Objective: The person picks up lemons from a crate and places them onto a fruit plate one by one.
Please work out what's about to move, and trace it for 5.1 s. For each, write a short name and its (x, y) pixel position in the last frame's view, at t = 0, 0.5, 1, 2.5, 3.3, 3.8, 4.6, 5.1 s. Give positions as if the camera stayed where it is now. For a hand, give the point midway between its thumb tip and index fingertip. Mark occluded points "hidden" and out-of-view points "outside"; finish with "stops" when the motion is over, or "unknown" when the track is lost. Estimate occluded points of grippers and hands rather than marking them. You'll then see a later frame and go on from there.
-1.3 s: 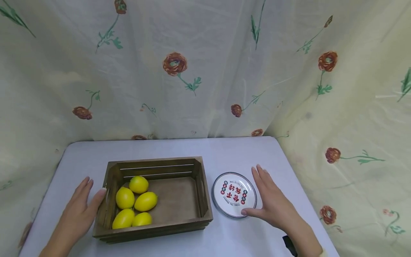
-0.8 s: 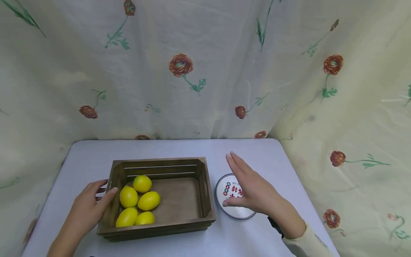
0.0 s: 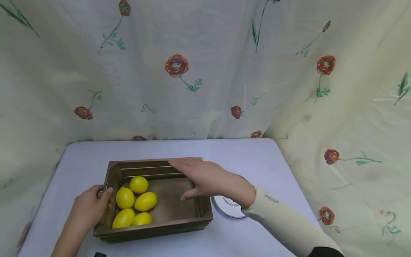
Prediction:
yellow lemon: (146, 201) (146, 201) (146, 201) (143, 202) (143, 197) (146, 193) (160, 191) (175, 191)
right hand: (183, 177) (162, 184) (150, 193) (154, 197) (154, 193) (155, 189) (167, 188) (181, 187)

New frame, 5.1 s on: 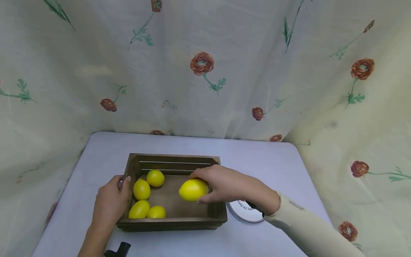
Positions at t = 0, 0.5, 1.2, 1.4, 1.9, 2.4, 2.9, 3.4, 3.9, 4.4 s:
yellow lemon: (193, 190) (212, 187) (232, 179) (238, 181) (250, 186) (255, 190) (255, 192) stops
right hand: (199, 187) (217, 186) (239, 179) (244, 181) (252, 185) (256, 188) stops

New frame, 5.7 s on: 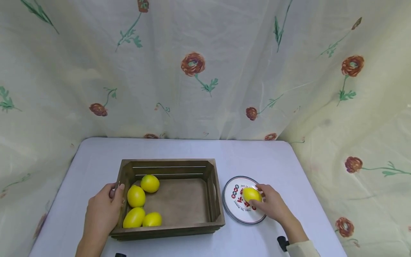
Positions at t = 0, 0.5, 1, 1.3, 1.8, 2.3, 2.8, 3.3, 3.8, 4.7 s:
right hand: (254, 189) (256, 177) (239, 172) (230, 170) (217, 171) (204, 179) (190, 185) (182, 183) (173, 182) (159, 182)

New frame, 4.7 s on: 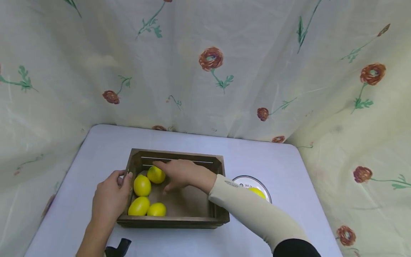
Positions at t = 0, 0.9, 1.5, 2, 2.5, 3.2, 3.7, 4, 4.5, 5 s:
yellow lemon: (156, 174) (155, 175) (158, 180) (160, 183) (164, 183) (173, 183) (189, 182) (197, 182) (221, 187) (241, 186)
right hand: (166, 175) (164, 174) (167, 177) (169, 180) (173, 180) (180, 182) (194, 181) (202, 181) (225, 186) (242, 186)

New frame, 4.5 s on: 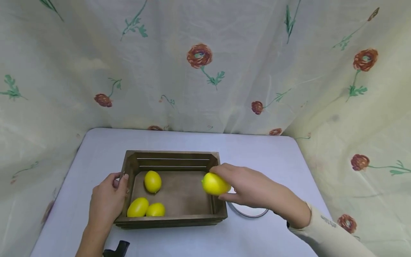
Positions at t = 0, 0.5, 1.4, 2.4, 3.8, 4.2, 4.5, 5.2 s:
yellow lemon: (216, 183) (236, 182) (257, 193) (256, 201) stops
right hand: (220, 183) (237, 181) (258, 191) (258, 199) (259, 202) (260, 200) (261, 200) (262, 187)

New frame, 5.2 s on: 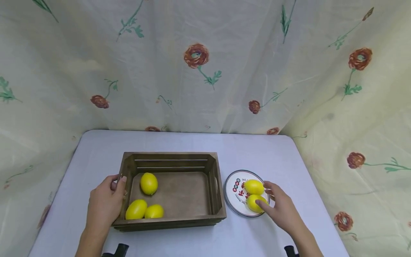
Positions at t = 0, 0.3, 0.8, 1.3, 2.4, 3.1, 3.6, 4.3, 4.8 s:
right hand: (261, 187) (256, 180) (234, 168) (198, 167) (163, 194) (161, 206) (159, 207) (161, 207) (168, 205)

